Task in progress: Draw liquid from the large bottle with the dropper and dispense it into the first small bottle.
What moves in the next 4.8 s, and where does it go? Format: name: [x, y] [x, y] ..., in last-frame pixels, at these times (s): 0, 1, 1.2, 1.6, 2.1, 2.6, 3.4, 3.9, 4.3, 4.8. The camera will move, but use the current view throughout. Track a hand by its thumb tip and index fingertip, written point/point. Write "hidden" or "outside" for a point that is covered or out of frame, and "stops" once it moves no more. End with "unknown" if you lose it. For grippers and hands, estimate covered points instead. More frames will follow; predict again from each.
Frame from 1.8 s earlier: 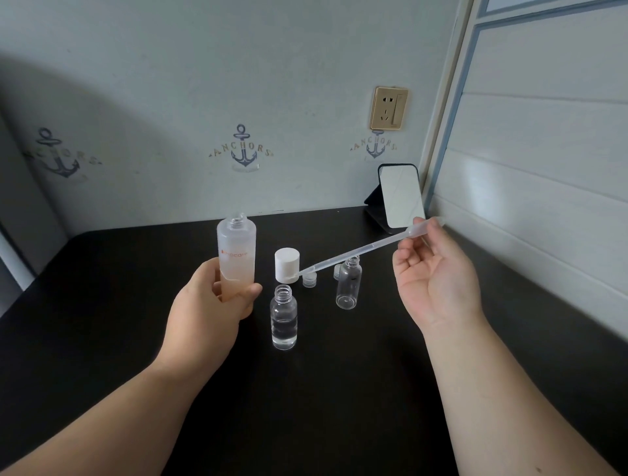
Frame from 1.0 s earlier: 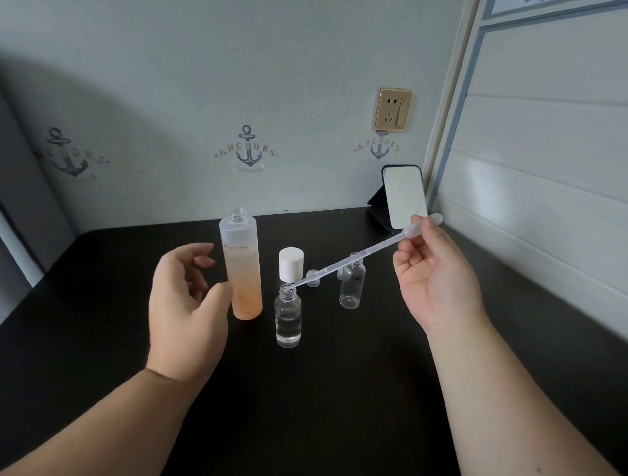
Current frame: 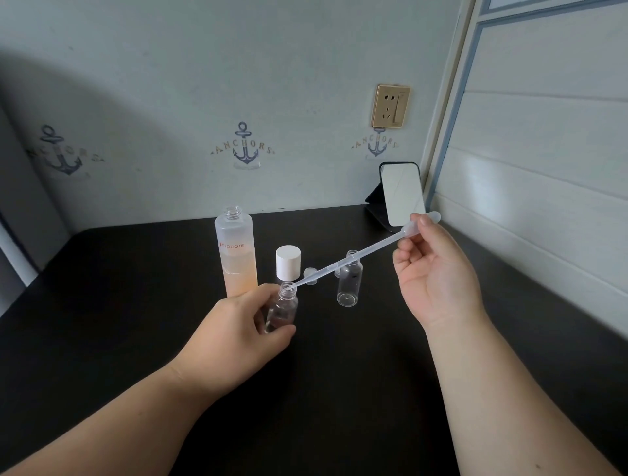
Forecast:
large frosted orange bottle: [237, 261] [237, 261] [237, 261] [237, 261] [237, 261] [245, 262] [256, 268] [265, 276] [263, 273] [253, 263]
plastic dropper: [366, 250] [366, 252] [366, 252] [367, 246] [364, 238] [361, 224] [351, 235] [329, 255] [344, 246] [366, 230]
left hand: [291, 330]/[290, 307] [296, 330]/[295, 302] [297, 329]/[294, 304] [305, 335]/[288, 297] [238, 282]/[209, 244] [259, 284]/[244, 256] [248, 291]/[240, 251] [254, 296]/[251, 255] [252, 296]/[248, 255] [250, 285]/[239, 251]
right hand: [413, 220]/[410, 225] [413, 224]/[409, 219] [414, 223]/[409, 219] [418, 220]/[413, 222] [418, 222]/[415, 225] [420, 216]/[414, 221] [402, 225]/[398, 222] [360, 242]/[352, 236] [395, 227]/[385, 227] [425, 221]/[416, 222]

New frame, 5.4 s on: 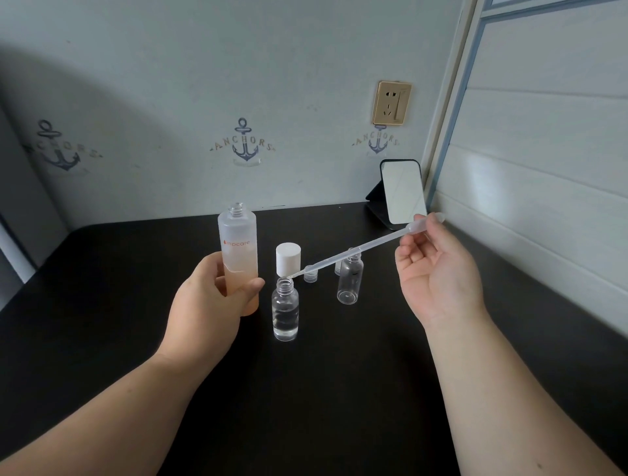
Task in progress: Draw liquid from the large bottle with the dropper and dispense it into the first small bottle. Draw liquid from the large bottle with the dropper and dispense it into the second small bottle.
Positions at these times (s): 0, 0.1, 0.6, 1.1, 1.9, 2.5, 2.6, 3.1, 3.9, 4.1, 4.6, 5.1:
plastic dropper: [366, 246] [365, 247] [365, 247] [365, 247] [365, 246] [365, 247] [365, 247] [366, 251] [368, 234] [368, 230] [374, 225] [374, 222]
small clear bottle: [285, 310] [285, 310] [285, 310] [285, 309] [287, 308] [286, 308] [287, 308] [287, 309] [292, 302] [293, 295] [301, 279] [305, 279]
left hand: [257, 277]/[231, 250] [258, 277]/[232, 251] [228, 279]/[214, 245] [290, 318]/[289, 282] [296, 327]/[292, 311] [295, 328]/[295, 310] [297, 327]/[297, 310] [297, 328]/[299, 307] [303, 321]/[289, 304] [305, 312]/[291, 297] [313, 288]/[293, 275] [331, 302]/[310, 285]
right hand: [421, 217]/[415, 221] [417, 217]/[413, 219] [418, 217]/[410, 218] [417, 216]/[409, 216] [415, 217]/[412, 215] [414, 218]/[409, 215] [414, 218]/[410, 215] [410, 221]/[409, 214] [423, 223]/[422, 226] [421, 224]/[421, 227] [428, 224]/[435, 231] [429, 223]/[437, 229]

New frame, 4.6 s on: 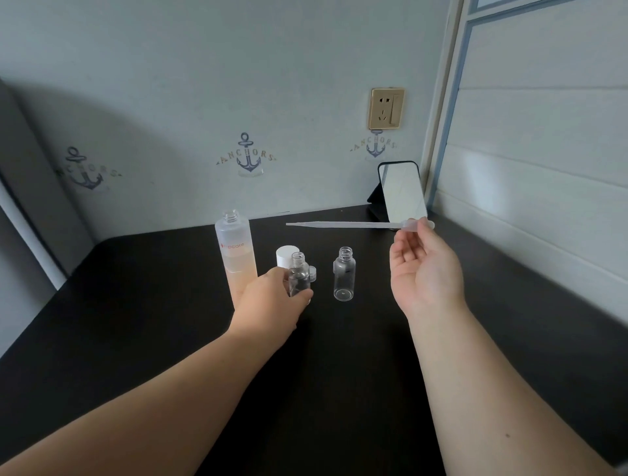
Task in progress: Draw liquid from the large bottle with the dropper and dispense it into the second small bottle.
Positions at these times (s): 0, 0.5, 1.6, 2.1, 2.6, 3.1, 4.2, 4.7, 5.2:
large frosted orange bottle: [237, 260] [237, 260] [237, 260] [237, 260] [240, 260] [241, 258] [259, 269] [262, 271] [252, 265]
plastic dropper: [361, 225] [362, 221] [351, 231] [344, 237] [340, 234] [341, 217] [324, 243] [315, 246] [345, 229]
small clear bottle: [344, 274] [344, 274] [294, 307] [282, 306] stops
left hand: [309, 286]/[291, 275] [322, 298]/[304, 283] [307, 316]/[293, 301] [297, 323]/[278, 300] [260, 276]/[222, 243] [254, 274]/[245, 263] [253, 288]/[247, 254] [255, 288]/[248, 253] [250, 284]/[238, 250]
right hand: [413, 221]/[417, 227] [415, 220]/[419, 225] [401, 223]/[402, 226] [392, 223]/[388, 226] [392, 219]/[382, 223] [400, 211]/[392, 212] [355, 229]/[350, 227] [347, 232]/[340, 230] [395, 215]/[387, 216]

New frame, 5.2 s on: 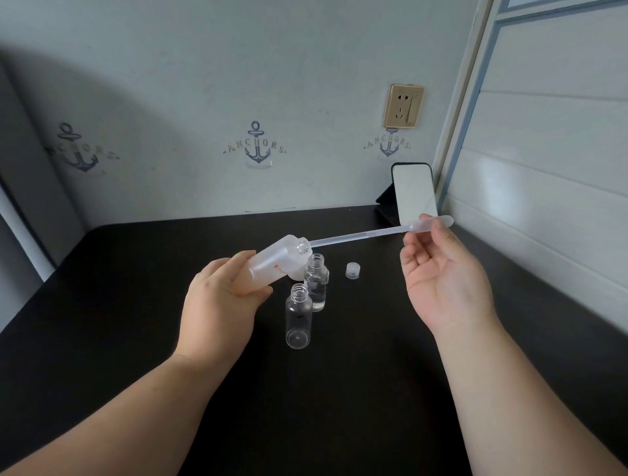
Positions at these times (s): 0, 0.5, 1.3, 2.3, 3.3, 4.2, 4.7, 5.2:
large frosted orange bottle: [267, 266] [254, 257] [254, 259] [254, 259] [254, 259] [254, 259] [252, 258] [259, 260]
plastic dropper: [371, 234] [381, 238] [380, 253] [382, 255] [381, 254] [381, 244] [373, 240] [370, 225]
left hand: [263, 286]/[252, 249] [267, 273]/[258, 258] [240, 277]/[229, 251] [309, 325]/[306, 307] [309, 323]/[307, 304] [278, 277]/[289, 291] [274, 285]/[246, 246] [269, 280]/[260, 253]
right hand: [427, 222]/[418, 222] [438, 221]/[433, 225] [432, 221]/[424, 223] [430, 222]/[426, 224] [425, 225]/[426, 224] [434, 221]/[434, 224] [427, 225]/[424, 225] [432, 220]/[424, 224]

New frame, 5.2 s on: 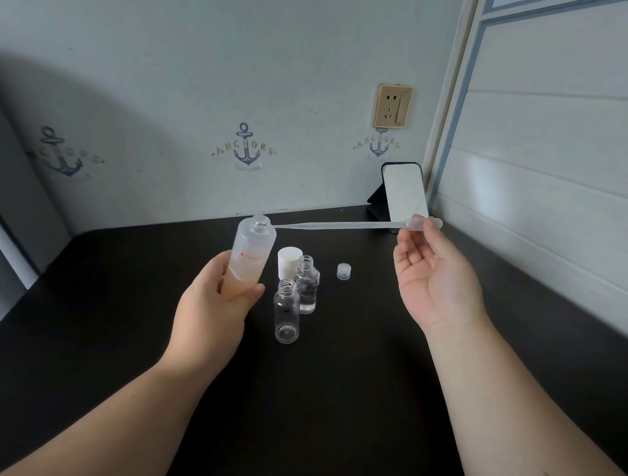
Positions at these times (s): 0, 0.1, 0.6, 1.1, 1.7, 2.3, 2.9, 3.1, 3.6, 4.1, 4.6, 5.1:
large frosted orange bottle: [247, 263] [250, 263] [254, 270] [263, 274] [264, 273] [254, 266] [237, 262] stops
plastic dropper: [358, 226] [358, 225] [354, 238] [333, 250] [331, 250] [361, 231] [367, 248] [368, 252] [369, 250] [369, 250] [372, 255] [370, 257]
left hand: [258, 283]/[248, 257] [259, 284]/[253, 257] [247, 292]/[240, 253] [255, 294]/[249, 253] [256, 294]/[250, 252] [250, 286]/[238, 249] [255, 280]/[225, 253] [260, 279]/[231, 253] [229, 286]/[227, 270] [307, 327]/[291, 289] [296, 325]/[295, 296] [298, 326]/[297, 297]
right hand: [419, 219]/[412, 224] [419, 220]/[410, 224] [411, 227]/[407, 226] [367, 237]/[360, 236] [367, 237]/[358, 232] [420, 220]/[409, 224] [423, 221]/[424, 228] [420, 222]/[417, 226] [420, 221]/[414, 220] [420, 222]/[414, 223] [417, 222]/[418, 229] [416, 226]/[412, 223]

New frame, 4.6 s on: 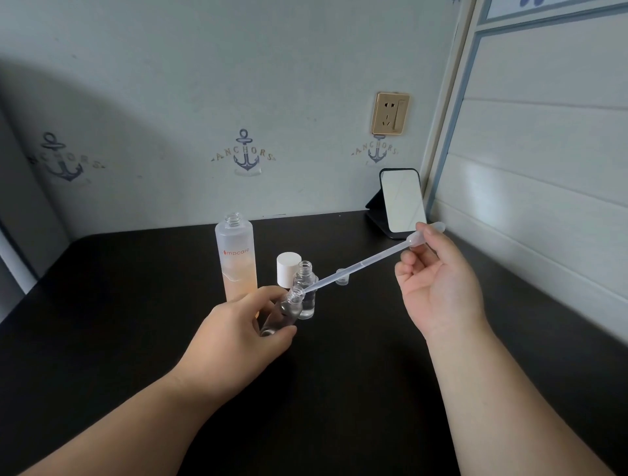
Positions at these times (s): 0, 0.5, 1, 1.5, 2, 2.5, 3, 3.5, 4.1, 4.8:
large frosted orange bottle: [237, 267] [237, 267] [237, 267] [237, 267] [238, 267] [246, 268] [252, 271] [260, 277] [258, 276] [241, 266]
plastic dropper: [370, 260] [368, 262] [367, 255] [363, 250] [354, 241] [356, 229] [350, 241] [328, 256] [332, 251] [365, 234]
left hand: [295, 330]/[294, 301] [297, 331]/[296, 303] [300, 330]/[287, 303] [235, 275]/[246, 287] [256, 282]/[236, 261] [258, 287]/[250, 259] [246, 294]/[238, 255] [252, 297]/[246, 256] [250, 296]/[242, 255] [250, 286]/[238, 262]
right hand: [415, 228]/[416, 235] [413, 232]/[410, 229] [418, 231]/[414, 230] [420, 228]/[417, 233] [410, 231]/[402, 234] [420, 224]/[411, 229] [406, 231]/[401, 229] [362, 245]/[355, 243] [374, 238]/[363, 235] [426, 225]/[418, 231]

